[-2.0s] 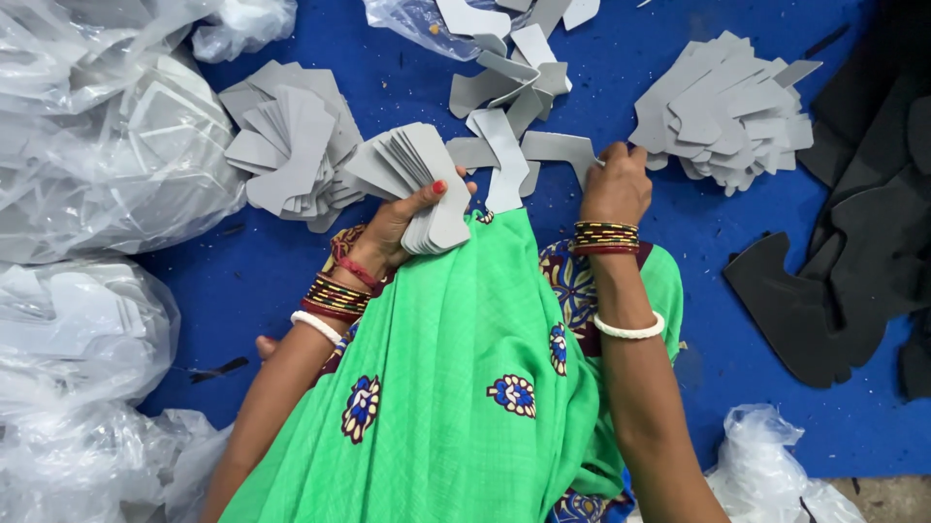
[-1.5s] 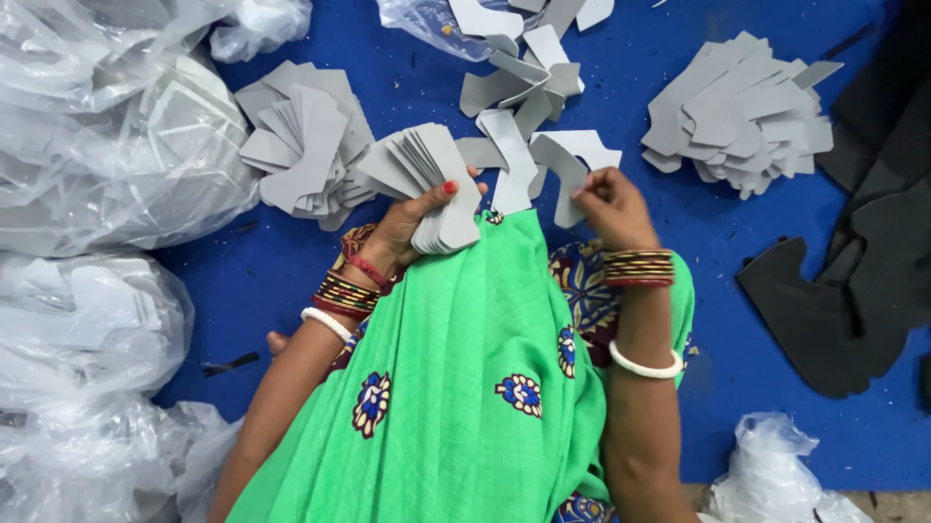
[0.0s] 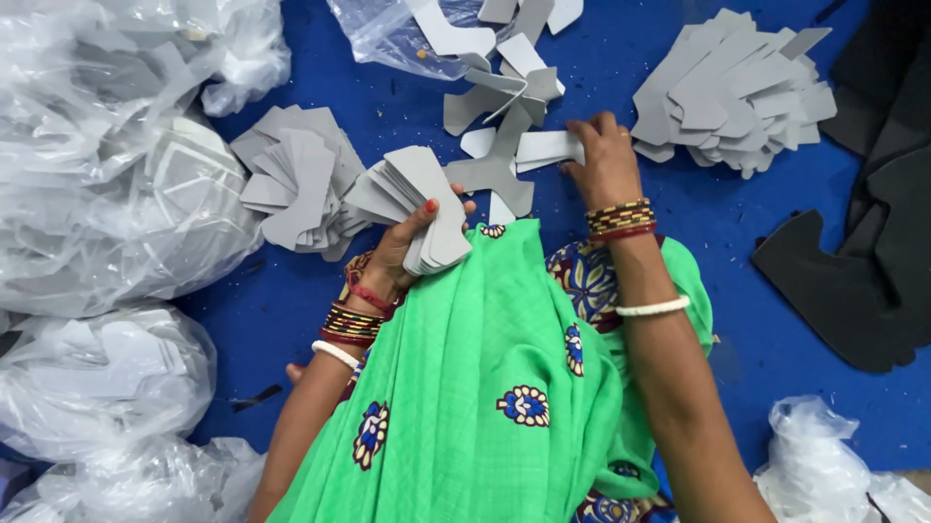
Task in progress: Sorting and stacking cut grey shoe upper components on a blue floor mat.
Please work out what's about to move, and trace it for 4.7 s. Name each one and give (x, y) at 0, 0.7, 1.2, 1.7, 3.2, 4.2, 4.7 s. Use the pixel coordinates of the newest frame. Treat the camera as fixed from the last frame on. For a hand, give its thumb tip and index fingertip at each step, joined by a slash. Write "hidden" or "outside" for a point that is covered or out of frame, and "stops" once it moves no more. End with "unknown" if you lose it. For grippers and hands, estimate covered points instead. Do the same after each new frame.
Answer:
fanned stack of grey shoe pieces: (416, 203) (413, 205) (408, 211) (403, 207) (407, 213) (397, 211) (407, 213)
pale L-shaped shoe piece: (553, 147) (775, 52) hidden hidden hidden hidden hidden
grey L-shaped shoe piece: (490, 177) (490, 177) (476, 174) (427, 206) hidden hidden hidden
grey L-shaped shoe piece: (509, 138) (509, 138) (509, 138) (509, 138) (426, 205) hidden hidden
left hand: (433, 203)/(460, 190) (431, 204)/(455, 191) (425, 207)/(446, 192) (422, 209)/(446, 193) (427, 214)/(448, 201) (409, 212)/(444, 198) (423, 213)/(448, 201)
right hand: (567, 171)/(569, 127) (750, 89)/(805, 52) (505, 186)/(512, 168) (455, 215)/(455, 200) (438, 171)/(444, 165) (445, 266)/(433, 250) (517, 157)/(515, 135)

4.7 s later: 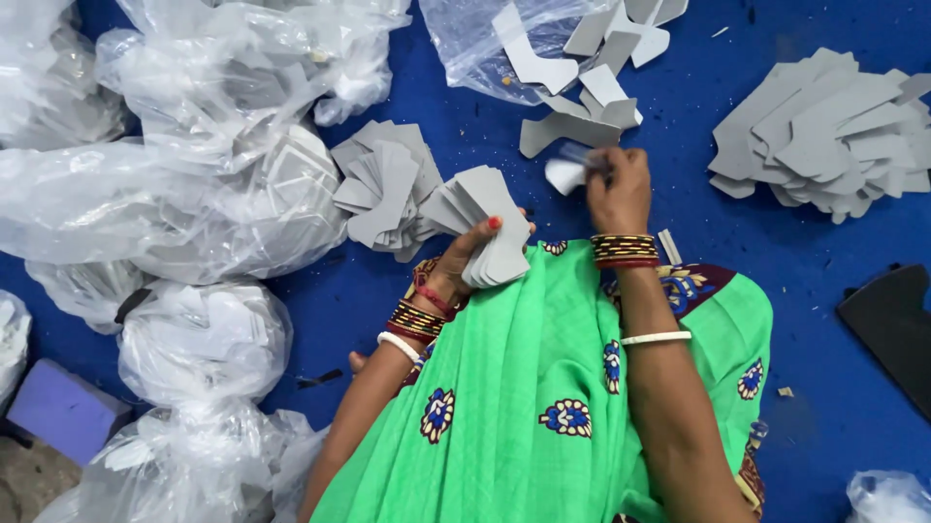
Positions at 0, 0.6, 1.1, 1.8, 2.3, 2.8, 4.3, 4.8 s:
fanned stack of grey shoe pieces: (480, 221) (468, 210) (468, 211) (490, 206) (480, 197) (463, 206) (475, 214) (472, 222)
pale L-shaped shoe piece: (572, 167) (499, 208) (542, 218) hidden hidden hidden hidden hidden
grey L-shaped shoe piece: (585, 131) (585, 131) (585, 131) (554, 126) (584, 117) (803, 33) hidden hidden
grey L-shaped shoe piece: hidden hidden hidden hidden hidden hidden (831, 122) (878, 111)
left hand: (495, 222)/(521, 214) (487, 208)/(513, 208) (489, 210)/(518, 207) (465, 239)/(509, 213) (502, 202)/(525, 200) (484, 232)/(497, 216) (494, 219)/(516, 214) (493, 224)/(515, 221)
right hand: (595, 176)/(595, 155) (531, 233)/(520, 201) (552, 224)/(547, 203) (551, 137)/(575, 116) (599, 137)/(598, 124) (798, 120)/(804, 97) (868, 107)/(862, 88) (857, 92)/(922, 43)

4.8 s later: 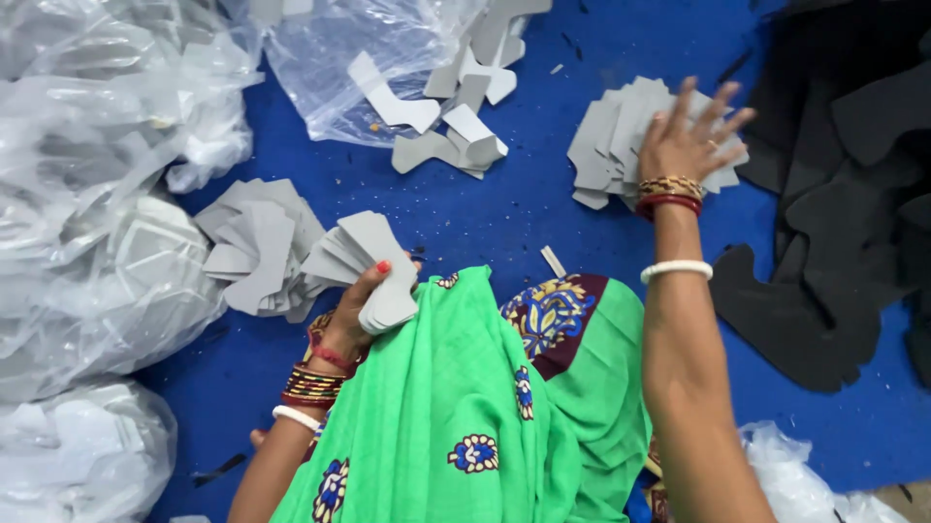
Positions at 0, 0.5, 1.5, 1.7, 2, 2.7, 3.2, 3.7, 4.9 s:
pale L-shaped shoe piece: (468, 126) (481, 142) (645, 124) (635, 136) (635, 136) hidden hidden hidden hidden
grey L-shaped shoe piece: (425, 150) (425, 150) (425, 150) (425, 150) (513, 134) (591, 136) (603, 134) hidden hidden
grey L-shaped shoe piece: (470, 93) (470, 93) (470, 93) (470, 93) (470, 93) (470, 93) (429, 123) (624, 115) hidden
right hand: (655, 115)/(687, 76) (490, 178)/(493, 164) (605, 154)/(628, 113) (469, 160)/(488, 135) (517, 152)/(519, 148) (566, 138)/(587, 131) (433, 127)/(430, 121) (625, 141)/(621, 118) (442, 192)/(465, 147)

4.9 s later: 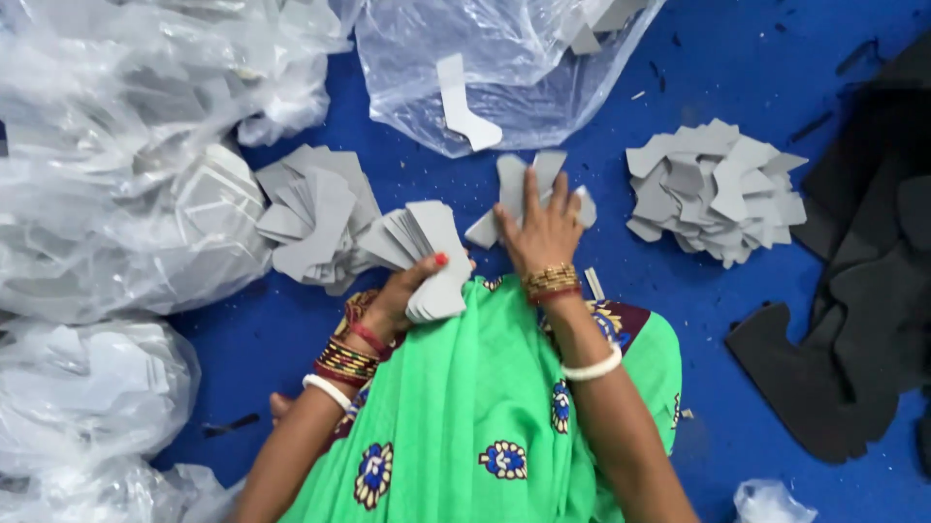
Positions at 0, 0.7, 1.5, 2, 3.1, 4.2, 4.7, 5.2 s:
fanned stack of grey shoe pieces: (422, 254) (416, 240) (421, 243) (418, 242) (416, 239) (273, 188) (267, 209) (267, 209)
grey L-shaped shoe piece: (560, 203) (553, 214) (445, 241) hidden hidden hidden hidden hidden
pale L-shaped shoe piece: (583, 206) (567, 211) (567, 211) (564, 216) hidden hidden hidden hidden
pale L-shaped shoe piece: hidden (523, 250) (523, 250) (523, 250) (561, 219) hidden hidden hidden
grey L-shaped shoe piece: (547, 169) (535, 188) (535, 188) (535, 188) (535, 188) (535, 188) (543, 187) (567, 180)
left hand: (439, 256)/(465, 257) (438, 244)/(464, 247) (433, 251)/(467, 246) (439, 251)/(467, 252) (438, 247)/(471, 251) (304, 200)/(245, 173) (373, 214)/(350, 186) (500, 288)/(514, 281)
right hand: (503, 200)/(536, 161) (580, 227)/(592, 217) (460, 268)/(477, 255) (595, 220)/(596, 202) (585, 238)/(589, 230) (510, 230)/(508, 221) (537, 204)/(543, 196) (523, 195)/(512, 179)

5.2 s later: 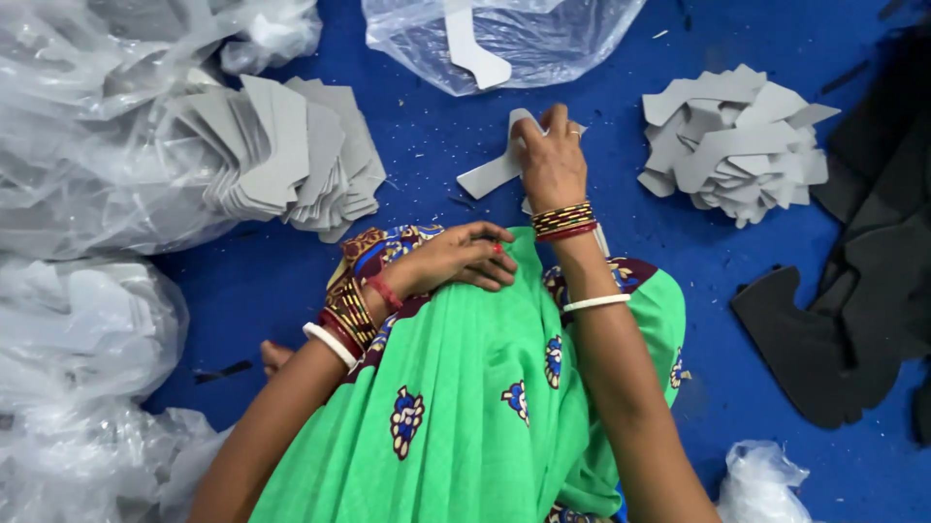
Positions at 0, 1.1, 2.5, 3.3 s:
grey L-shaped shoe piece: (502, 163) (538, 230) (417, 208) (444, 180)
grey L-shaped shoe piece: (570, 134) (572, 136) (556, 174) (543, 144)
left hand: (495, 246)/(510, 240) (449, 217)/(467, 203) (430, 191)/(452, 190) (449, 158)/(475, 160)
right hand: (523, 148)/(512, 130) (603, 172)/(628, 168) (567, 204)/(569, 194) (568, 191)/(569, 168)

